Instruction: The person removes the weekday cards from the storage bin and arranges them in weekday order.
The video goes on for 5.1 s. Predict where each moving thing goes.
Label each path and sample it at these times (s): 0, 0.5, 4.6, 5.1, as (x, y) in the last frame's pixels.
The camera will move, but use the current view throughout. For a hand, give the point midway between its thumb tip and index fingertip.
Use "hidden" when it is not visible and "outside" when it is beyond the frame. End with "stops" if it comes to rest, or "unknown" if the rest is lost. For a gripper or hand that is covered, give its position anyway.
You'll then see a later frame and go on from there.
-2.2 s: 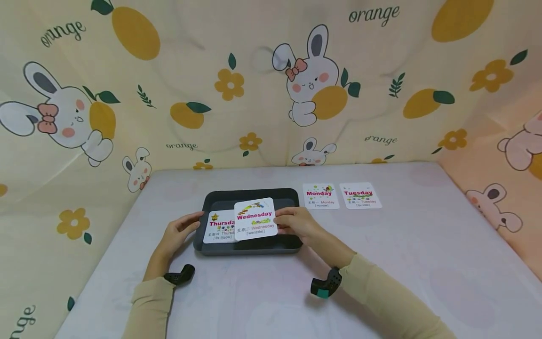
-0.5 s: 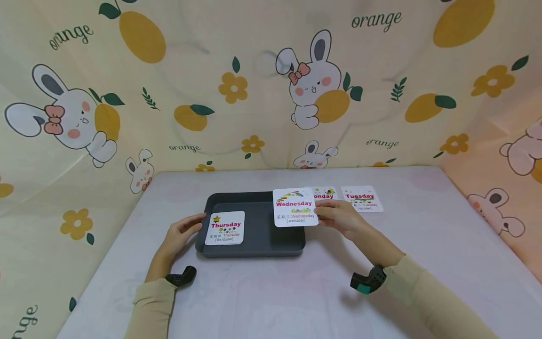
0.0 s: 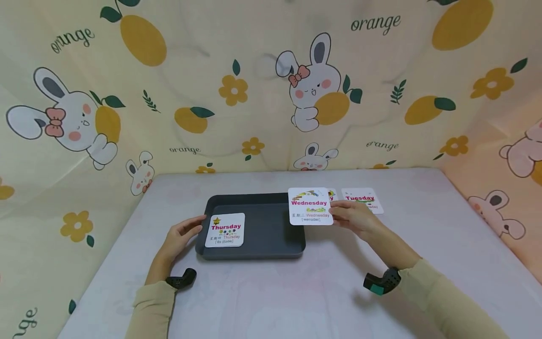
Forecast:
Wednesday card: (310, 206) (324, 204) hidden hidden
right hand: (332, 207) (346, 205) unknown

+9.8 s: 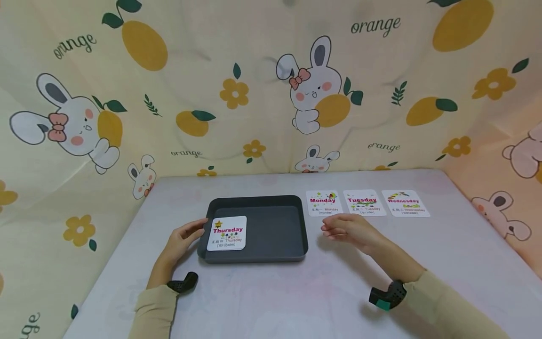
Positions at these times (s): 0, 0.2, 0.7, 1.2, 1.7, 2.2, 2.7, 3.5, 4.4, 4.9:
right hand: (328, 223) (323, 222) (305, 223) (290, 223) (281, 223) (267, 233) (258, 232) (253, 231) (246, 231) (246, 231)

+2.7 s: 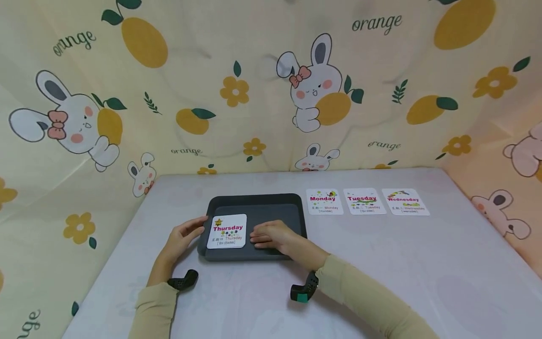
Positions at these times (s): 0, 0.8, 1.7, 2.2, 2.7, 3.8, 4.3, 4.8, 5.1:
Thursday card: (227, 231) (227, 231) (226, 229) (226, 229) (227, 229) (229, 228) (233, 229) (239, 229) (244, 228)
right hand: (258, 231) (253, 229) (246, 229) (246, 229) (248, 229) (250, 228) (255, 229) (261, 230) (266, 229)

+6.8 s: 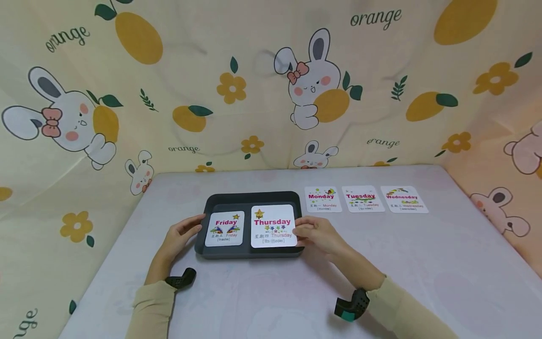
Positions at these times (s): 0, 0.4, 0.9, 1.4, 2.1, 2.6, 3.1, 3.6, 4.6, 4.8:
Thursday card: (274, 226) (284, 225) (299, 227) (313, 227) (325, 230) (330, 236) stops
right hand: (298, 228) (308, 228) (323, 228) (337, 229) (347, 234) (353, 239) (352, 239) stops

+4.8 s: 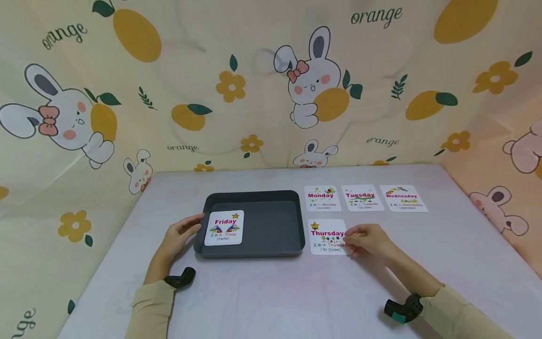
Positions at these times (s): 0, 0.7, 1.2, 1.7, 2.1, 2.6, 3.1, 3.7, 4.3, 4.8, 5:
right hand: (348, 239) (329, 234) (309, 230) (286, 227) (272, 223) (258, 221) (251, 224) (249, 225) (242, 225) stops

